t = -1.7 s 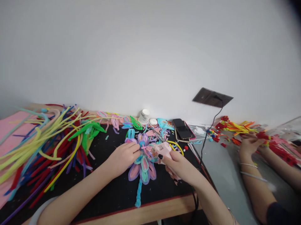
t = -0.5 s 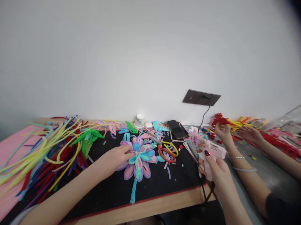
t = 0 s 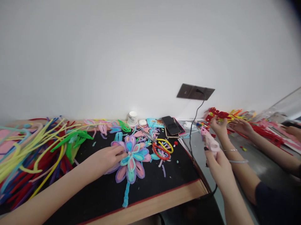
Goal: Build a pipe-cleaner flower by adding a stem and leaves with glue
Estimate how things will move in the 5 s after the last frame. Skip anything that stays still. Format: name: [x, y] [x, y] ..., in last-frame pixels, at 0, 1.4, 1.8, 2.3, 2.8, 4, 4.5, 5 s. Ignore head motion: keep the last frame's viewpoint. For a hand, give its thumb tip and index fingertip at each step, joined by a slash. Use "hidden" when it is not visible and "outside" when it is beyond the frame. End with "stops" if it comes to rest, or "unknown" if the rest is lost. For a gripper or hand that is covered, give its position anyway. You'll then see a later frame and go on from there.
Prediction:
pink, purple and blue pipe-cleaner flower: [130, 156] [131, 156] [131, 155] [130, 154] [130, 155] [129, 156] [126, 153] [126, 149]
pink hot glue gun: [211, 142] [198, 152] stops
right hand: [205, 151]/[204, 152] [141, 154]/[136, 152] [140, 150]/[137, 150] [140, 150]/[137, 150] [140, 150]/[137, 149] [140, 150]/[138, 149] [140, 149]/[140, 145] [140, 147]/[140, 142]

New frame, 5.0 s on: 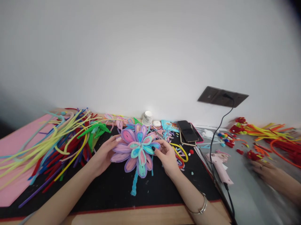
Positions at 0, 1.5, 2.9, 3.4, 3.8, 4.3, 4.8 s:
pink, purple and blue pipe-cleaner flower: [140, 149] [139, 145] [127, 134] [127, 133] [125, 133] [130, 136] [124, 133]
left hand: [121, 139]/[126, 137] [119, 141]/[128, 140] [115, 138]/[119, 129] [115, 137]/[120, 129] [112, 137]/[117, 129] [115, 139]/[120, 134] [109, 135]/[116, 130]
right hand: [154, 149]/[154, 144] [156, 147]/[158, 142] [141, 168]/[141, 166] [143, 168]/[143, 162] [143, 162]/[143, 163] [155, 147]/[157, 156] [159, 144]/[160, 147]

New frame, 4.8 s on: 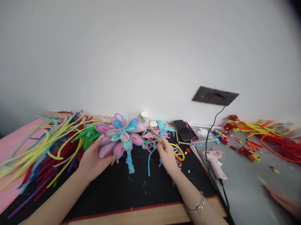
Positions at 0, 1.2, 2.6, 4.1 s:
pink, purple and blue pipe-cleaner flower: [120, 135] [126, 137] [133, 148] [133, 148]
green pipe-cleaner leaf: [83, 133] [83, 133] hidden [130, 162]
left hand: [105, 138]/[112, 132] [118, 144]/[120, 141] unknown
right hand: [156, 144]/[157, 147] [138, 171]/[137, 174] [155, 153]/[153, 165] [141, 164]/[144, 174]

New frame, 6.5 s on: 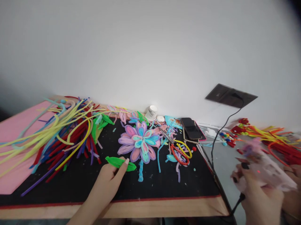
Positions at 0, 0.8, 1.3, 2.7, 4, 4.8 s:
pink hot glue gun: [263, 169] [161, 175] [161, 173] [208, 151] [200, 161] [200, 161]
green pipe-cleaner leaf: [121, 164] [122, 164] [121, 164] [115, 163] [108, 163] [114, 161]
small green pipe-cleaner leaf: [108, 120] [108, 120] [108, 120] [108, 120] [106, 118] [143, 136]
left hand: [129, 161]/[115, 176] [127, 161]/[116, 179] [128, 162]/[116, 179] [123, 159]/[115, 181] [115, 159]/[115, 175] [122, 159]/[112, 175]
right hand: [240, 167]/[244, 160] [155, 181]/[156, 185] [155, 180]/[157, 186] [204, 161]/[206, 156] [108, 122]/[108, 121] [157, 145]/[150, 143]

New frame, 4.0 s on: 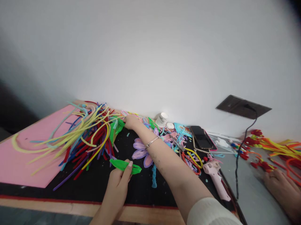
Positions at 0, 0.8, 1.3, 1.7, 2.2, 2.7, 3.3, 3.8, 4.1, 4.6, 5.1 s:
green pipe-cleaner leaf: [126, 166] [131, 165] [132, 165] [133, 166] [131, 167] [131, 166] [143, 160] [147, 161] stops
small green pipe-cleaner leaf: [121, 123] [160, 144] [157, 107] [140, 117] hidden hidden [144, 122] stops
green pipe-cleaner leaf: [117, 130] [117, 130] [117, 130] [117, 130] [120, 128] [143, 120] [182, 155] [180, 156] [178, 156] [177, 157] [176, 157]
left hand: [133, 163]/[132, 179] [139, 164]/[130, 178] [140, 163]/[131, 178] [139, 163]/[129, 179] [138, 164]/[129, 181] [138, 163]/[130, 180] [151, 160]/[149, 176] [156, 160]/[152, 174] [156, 162]/[153, 176] stops
right hand: [123, 127]/[123, 126] [174, 153]/[166, 150] [162, 116]/[157, 110] [141, 114]/[140, 113] [124, 126]/[125, 124] [145, 115]/[143, 116] [175, 159]/[174, 150] [166, 162]/[165, 160] [165, 162]/[164, 160] [163, 162]/[163, 158] [162, 162]/[162, 159]

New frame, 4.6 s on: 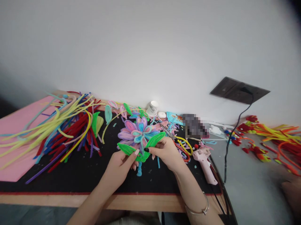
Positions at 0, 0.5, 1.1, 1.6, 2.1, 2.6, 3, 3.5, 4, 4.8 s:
green pipe-cleaner leaf: [154, 143] [153, 143] [152, 144] [151, 145] [150, 144] [150, 141] [148, 142] [148, 143] [147, 140] [142, 144]
left hand: [139, 151]/[137, 163] [139, 151]/[137, 164] [139, 151]/[137, 164] [139, 151]/[137, 163] [138, 151]/[136, 164] [137, 151]/[137, 160] [138, 152]/[137, 162] [138, 152]/[137, 162] [134, 149]/[131, 164] [136, 151]/[132, 168]
right hand: [145, 150]/[146, 147] [145, 150]/[146, 147] [145, 150]/[146, 148] [145, 150]/[146, 148] [143, 150]/[144, 147] [141, 153]/[143, 151] [141, 153]/[144, 152] [140, 153]/[144, 153] [143, 146]/[147, 151] [141, 152]/[148, 153]

